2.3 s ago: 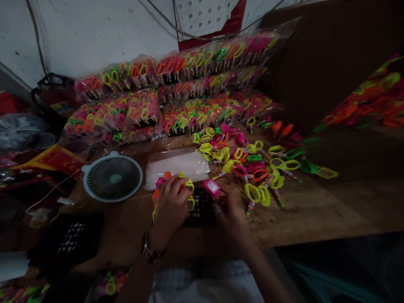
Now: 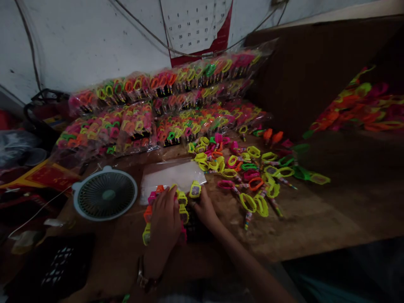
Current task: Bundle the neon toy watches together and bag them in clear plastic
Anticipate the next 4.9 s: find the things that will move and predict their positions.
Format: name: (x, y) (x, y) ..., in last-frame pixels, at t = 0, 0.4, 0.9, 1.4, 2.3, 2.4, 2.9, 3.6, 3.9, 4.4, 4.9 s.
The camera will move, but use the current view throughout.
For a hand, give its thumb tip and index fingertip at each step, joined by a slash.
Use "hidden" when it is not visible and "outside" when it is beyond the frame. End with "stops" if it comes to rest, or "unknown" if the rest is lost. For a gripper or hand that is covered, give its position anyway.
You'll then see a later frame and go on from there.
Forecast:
yellow toy watch pen: (196, 190) (189, 188) (186, 188) (190, 192) (188, 198) stops
pink toy watch pen: (226, 185) (226, 185) (226, 185) (226, 185) (224, 185) (226, 183) (210, 190) (196, 215) (191, 212) (192, 210) (191, 205)
left hand: (175, 202)/(177, 187) (175, 202)/(175, 187) (173, 201)/(172, 187) (186, 200)/(187, 186) (184, 198)/(190, 192) (179, 195)/(185, 189) (167, 208)/(176, 198) (176, 221)/(186, 213) (180, 219)/(186, 211) (188, 216)/(185, 202) (191, 212)/(185, 198)
right hand: (191, 200)/(193, 192) (187, 200)/(187, 192) (187, 202)/(181, 192) (190, 205)/(184, 197) (226, 193)/(223, 189) (238, 191)/(233, 189) (210, 201)/(208, 194) (191, 226)/(185, 213) (186, 220)/(179, 215) (187, 220)/(181, 212) (204, 226)/(195, 205)

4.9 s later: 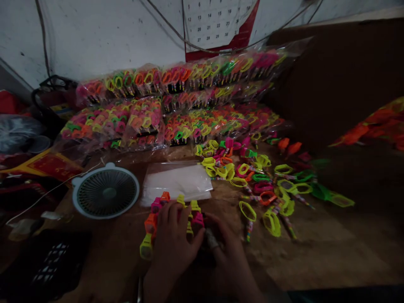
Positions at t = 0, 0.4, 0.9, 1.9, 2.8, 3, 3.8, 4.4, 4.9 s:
yellow toy watch pen: (247, 211) (247, 211) (247, 211) (247, 211) (247, 211) (260, 216) (241, 215) (212, 226) (190, 235)
left hand: (196, 225)/(191, 207) (191, 227)/(191, 208) (187, 226)/(192, 210) (191, 225)/(193, 209) (193, 226)/(196, 212) (190, 220)/(189, 197) (192, 218)/(193, 197) (168, 219)/(177, 206) (171, 228)/(179, 213)
right hand: (209, 242)/(201, 217) (197, 224)/(195, 220) (195, 236)/(196, 224) (191, 232)/(185, 227) (216, 230)/(211, 216) (242, 229)/(240, 223) (252, 228)/(251, 213) (200, 238)/(197, 229) (183, 241)/(182, 238)

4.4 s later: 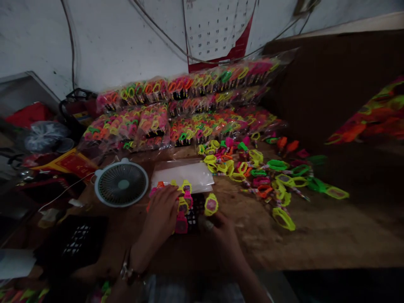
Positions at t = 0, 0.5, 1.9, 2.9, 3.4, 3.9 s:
yellow toy watch pen: (211, 205) (193, 214) (193, 217) hidden hidden hidden
yellow toy watch pen: hidden (234, 176) (238, 182) (199, 199) (197, 204) (197, 204)
yellow toy watch pen: hidden hidden hidden (233, 183) (246, 185) (211, 213)
left hand: (175, 201)/(182, 191) (177, 211)/(184, 198) (190, 210)/(192, 196) (201, 204)/(203, 195) (197, 206)/(200, 201) (189, 196)/(193, 186)
right hand: (202, 219)/(200, 214) (187, 222)/(186, 221) (228, 196)/(227, 189) (196, 213)/(189, 210) (231, 187)/(228, 187) (197, 226)/(197, 221)

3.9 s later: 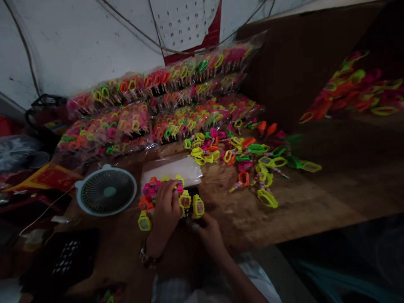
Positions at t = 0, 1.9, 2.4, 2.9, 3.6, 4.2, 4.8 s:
yellow toy watch pen: (198, 206) (178, 229) stops
orange toy watch pen: (244, 178) (197, 170) (186, 181) (186, 193) stops
yellow toy watch pen: hidden hidden hidden hidden (230, 171) (201, 182) (195, 184)
right hand: (188, 221)/(188, 216) (186, 187)/(185, 182) (185, 195)/(179, 191) (209, 169)/(202, 155) (239, 181)/(236, 177) (190, 197)/(188, 191) (193, 199)/(188, 192)

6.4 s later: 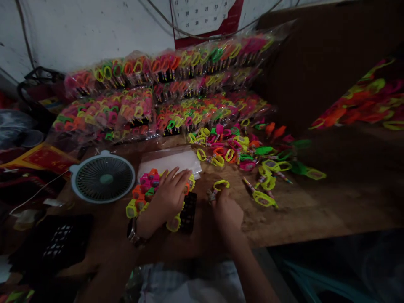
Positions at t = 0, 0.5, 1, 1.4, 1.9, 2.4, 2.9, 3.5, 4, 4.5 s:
yellow toy watch pen: (221, 185) (209, 192) (189, 199) (189, 197) (188, 195) (184, 192) (183, 191) (194, 181) stops
orange toy watch pen: hidden hidden hidden hidden hidden hidden (233, 155) (224, 156) (207, 192) (198, 208)
left hand: (180, 191)/(192, 173) (179, 186)/(190, 175) (174, 199)/(184, 182) (184, 198)/(186, 184) (190, 200)/(184, 185) (187, 197)/(185, 183) (182, 197)/(186, 181) (167, 209)/(173, 195) (181, 198)/(188, 190) (183, 198)/(184, 198)
right hand: (216, 198)/(221, 192) (192, 200)/(189, 195) (185, 208)/(179, 204) (186, 206)/(181, 205) (182, 207)/(177, 205) (179, 206)/(174, 204) (180, 206)/(175, 203) (227, 165)/(234, 153) (188, 205)/(187, 203) (190, 210)/(187, 210)

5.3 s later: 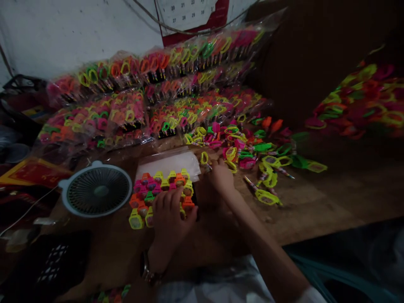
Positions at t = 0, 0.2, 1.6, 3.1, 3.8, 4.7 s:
yellow toy watch pen: (205, 158) (207, 161) (199, 213) (191, 225) stops
yellow toy watch pen: (231, 167) (231, 167) (231, 167) (201, 213) (199, 202) (198, 203)
yellow toy watch pen: (267, 198) (267, 198) (267, 198) (267, 198) (267, 198) (222, 189)
left hand: (192, 205)/(182, 188) (191, 205)/(181, 188) (195, 211)/(191, 191) (196, 224)/(194, 208) (196, 221)/(205, 200) (192, 203)/(199, 190)
right hand: (211, 170)/(209, 165) (211, 166)/(209, 166) (213, 179)/(212, 169) (199, 221)/(191, 219) (193, 211)/(187, 200) (238, 208)/(230, 202)

